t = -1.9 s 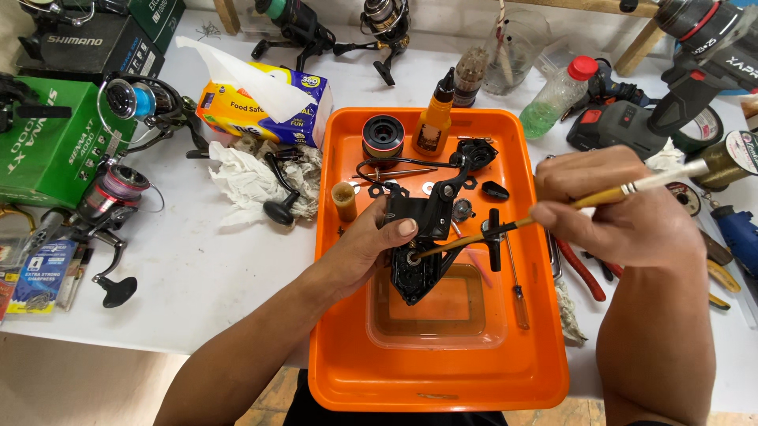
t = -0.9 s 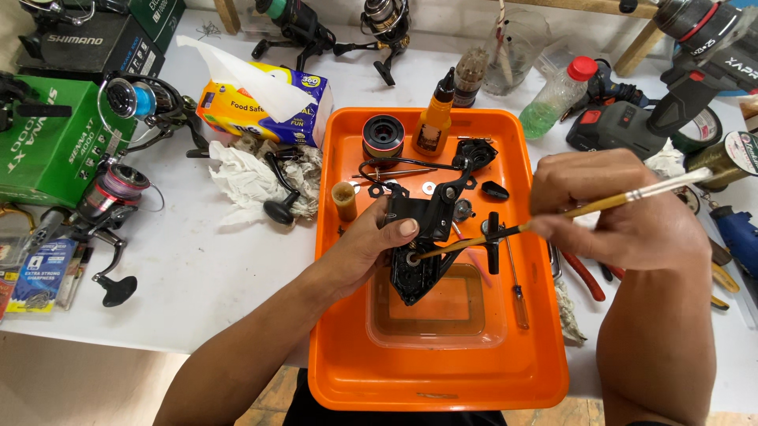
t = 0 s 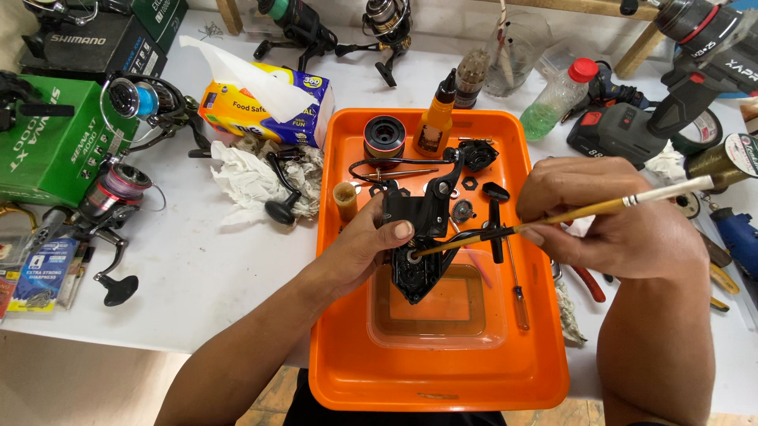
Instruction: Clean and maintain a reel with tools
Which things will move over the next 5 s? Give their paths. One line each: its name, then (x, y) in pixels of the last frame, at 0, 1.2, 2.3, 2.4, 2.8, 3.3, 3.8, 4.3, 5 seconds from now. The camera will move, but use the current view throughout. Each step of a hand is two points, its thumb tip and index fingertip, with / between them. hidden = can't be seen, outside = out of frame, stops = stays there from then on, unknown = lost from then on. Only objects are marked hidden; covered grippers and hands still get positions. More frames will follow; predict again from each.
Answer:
long yellow-handled paintbrush: (563, 218) (572, 218) (571, 219) (580, 217) (579, 214) (581, 221) (581, 221) (576, 221) (561, 218)
right hand: (526, 237)/(528, 233) (534, 236)/(560, 233) (535, 226)/(567, 232) (553, 227)/(582, 238) (544, 232)/(557, 238) (552, 244)/(547, 238) (554, 240)/(548, 235) (550, 242)/(549, 236) (540, 234)/(532, 233)

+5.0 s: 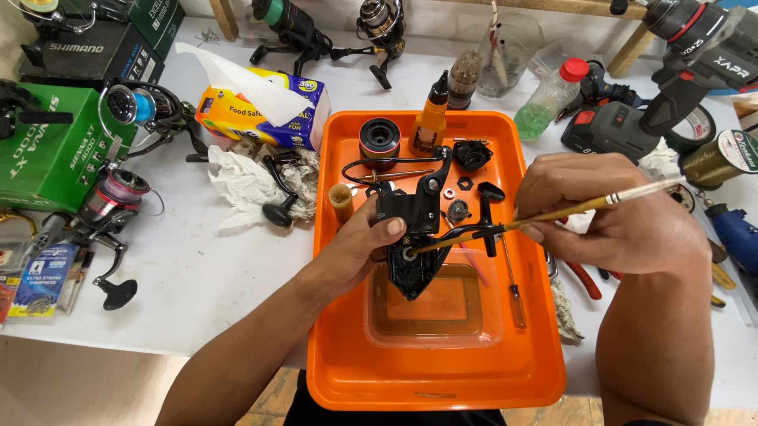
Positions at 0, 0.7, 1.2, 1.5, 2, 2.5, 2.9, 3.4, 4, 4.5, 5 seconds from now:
long yellow-handled paintbrush: (550, 215) (547, 216) (543, 217) (549, 216) (551, 212) (541, 204) (556, 199) (555, 222) (554, 217) (557, 221) (551, 213)
right hand: (529, 232)/(522, 231) (521, 233)/(518, 232) (507, 218)/(565, 227) (517, 225)/(546, 234) (512, 216)/(557, 228) (517, 225)/(507, 220) (528, 211)/(526, 219) (523, 237)/(534, 239) (526, 238)/(532, 235) (518, 230)/(566, 235) (520, 231)/(521, 227)

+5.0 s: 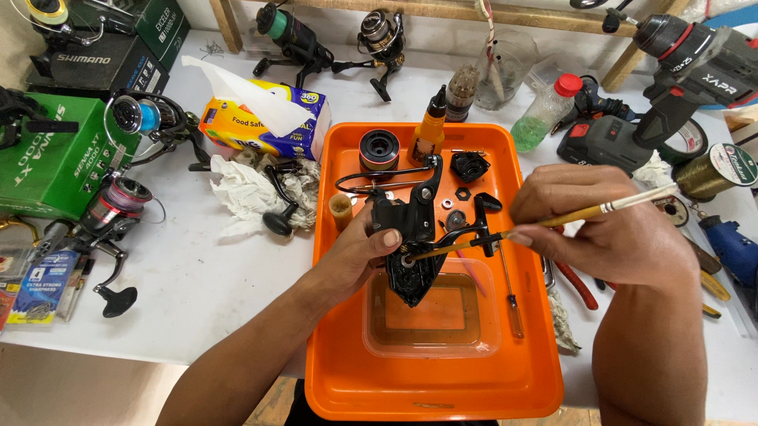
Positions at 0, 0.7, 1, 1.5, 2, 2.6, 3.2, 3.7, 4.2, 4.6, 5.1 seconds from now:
right hand: (515, 241)/(516, 237) (525, 233)/(525, 234) (524, 230)/(547, 241) (523, 241)/(531, 242) (519, 229)/(567, 238) (517, 245)/(518, 241) (512, 225)/(556, 238) (516, 243)/(529, 244) (506, 229)/(541, 241) (510, 237)/(519, 240) (511, 239)/(546, 244)

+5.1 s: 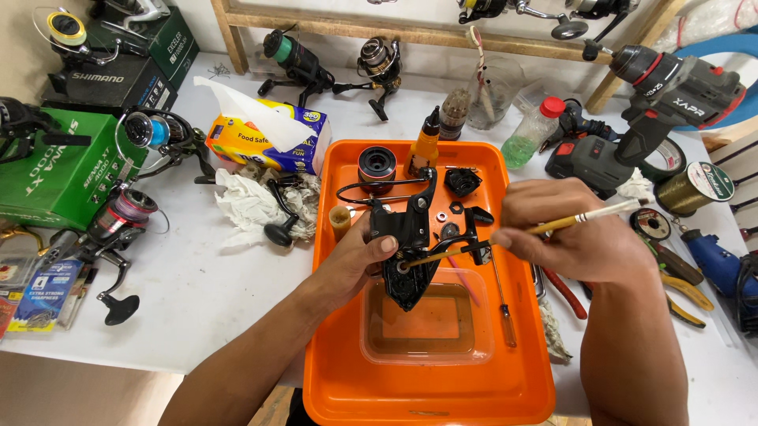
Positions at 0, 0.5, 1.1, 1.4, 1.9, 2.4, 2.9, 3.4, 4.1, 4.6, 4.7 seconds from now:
right hand: (498, 243)/(530, 248) (495, 236)/(531, 245) (493, 231)/(543, 237) (499, 227)/(541, 238) (499, 244)/(505, 243) (496, 234)/(545, 240) (487, 245)/(509, 248) (490, 247)/(502, 253) (489, 238)/(535, 240) (491, 250)/(483, 245) (492, 236)/(510, 246)

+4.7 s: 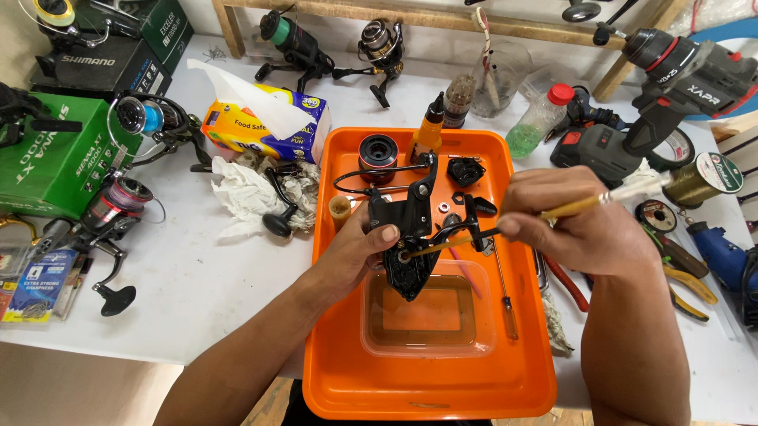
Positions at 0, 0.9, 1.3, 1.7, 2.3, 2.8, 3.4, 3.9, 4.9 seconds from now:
black spinning reel body: (405, 231) (368, 205) (378, 210) (393, 216) (390, 219) (379, 214) (344, 186) (347, 187) (301, 171)
long yellow-handled paintbrush: (537, 218) (500, 137) (465, 145) (470, 151) stops
left hand: (397, 233)/(394, 228) (347, 205)/(361, 182) (366, 216)/(374, 190) (389, 231)/(387, 183) (396, 250)/(392, 199) (393, 223)/(394, 188) (331, 195)/(336, 155) (343, 198)/(344, 164) (285, 172)/(299, 152)
right hand: (498, 228)/(517, 238) (482, 146)/(489, 147) (472, 155)/(476, 141) (475, 162)/(456, 166) (456, 174)/(440, 190) (461, 174)/(441, 182) (497, 218)/(497, 209) (484, 253)/(487, 234) (486, 231)/(484, 225)

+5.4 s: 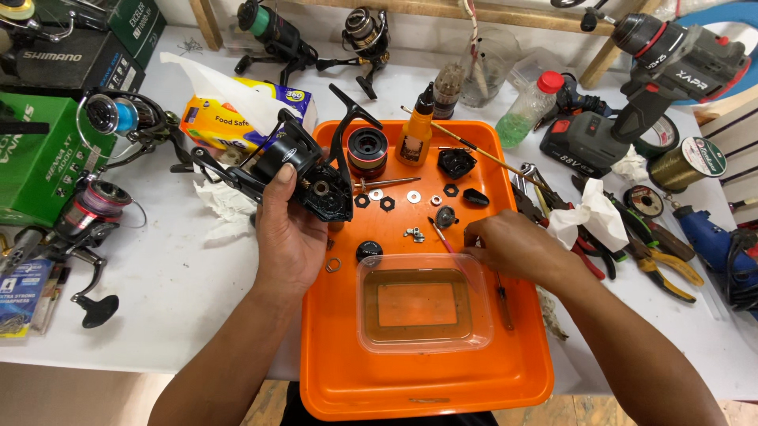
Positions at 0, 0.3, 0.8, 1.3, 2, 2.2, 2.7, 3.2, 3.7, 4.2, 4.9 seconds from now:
black spinning reel body: (303, 169) (296, 169) (311, 175) (354, 200) (368, 209) (368, 210) (371, 212) (368, 211) (371, 210) (366, 208) (362, 205)
small pink-handled brush: (451, 252) (451, 252) (463, 224) (500, 245) (429, 238) (427, 236) (447, 223) (449, 225) (440, 246) (439, 262) (433, 259)
left hand: (292, 175)/(296, 160) (282, 170)/(287, 156) (301, 182)/(304, 153) (355, 211)/(355, 176) (373, 218)/(374, 183) (378, 225)/(379, 187) (383, 232)/(384, 190) (381, 232)/(379, 186) (386, 229)/(385, 184) (370, 221)/(366, 183) (364, 221)/(368, 190)
right hand: (470, 255)/(470, 254) (453, 261)/(462, 261) (469, 240)/(471, 240) (510, 235)/(485, 241) (428, 244)/(413, 238) (426, 239)/(411, 240) (445, 227)/(429, 234) (449, 228)/(424, 232) (429, 253)/(411, 251) (428, 265)/(414, 266) (426, 267)/(409, 261)

